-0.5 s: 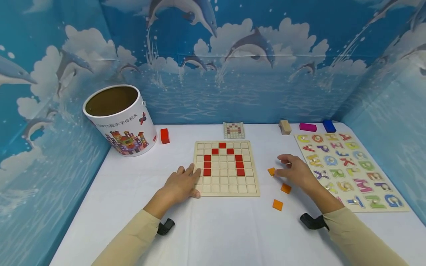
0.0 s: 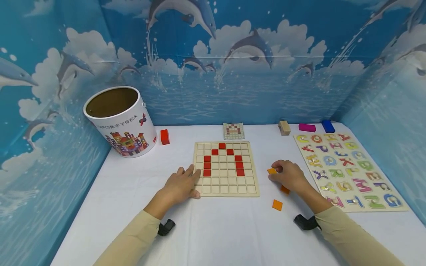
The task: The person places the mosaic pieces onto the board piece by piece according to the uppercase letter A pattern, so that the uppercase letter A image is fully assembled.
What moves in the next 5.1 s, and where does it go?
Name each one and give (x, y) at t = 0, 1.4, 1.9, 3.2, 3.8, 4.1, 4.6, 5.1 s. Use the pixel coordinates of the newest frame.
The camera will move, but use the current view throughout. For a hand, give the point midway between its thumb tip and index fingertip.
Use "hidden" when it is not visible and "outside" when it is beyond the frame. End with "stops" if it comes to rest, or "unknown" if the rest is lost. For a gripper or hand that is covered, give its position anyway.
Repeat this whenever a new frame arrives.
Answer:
orange square mosaic tile: (272, 171) (245, 159) (216, 164) stops
orange square mosaic tile: (285, 190) (285, 190) (285, 190) (285, 190) (285, 189) (287, 189) (288, 188) (268, 168)
right hand: (276, 171) (251, 160) (223, 165) (298, 184) (289, 190) (290, 190) (292, 189) (276, 168)

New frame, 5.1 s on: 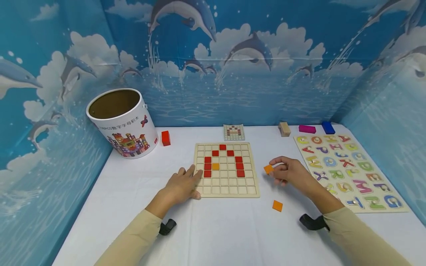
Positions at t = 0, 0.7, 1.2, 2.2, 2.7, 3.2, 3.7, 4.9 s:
orange square mosaic tile: (268, 169) (226, 165) stops
orange square mosaic tile: (278, 206) (278, 206) (278, 206) (278, 206) (277, 207) (278, 207) (280, 200) (234, 166)
right hand: (276, 169) (234, 166) (236, 165) (279, 205) (281, 210) (282, 209) (283, 202) (240, 165)

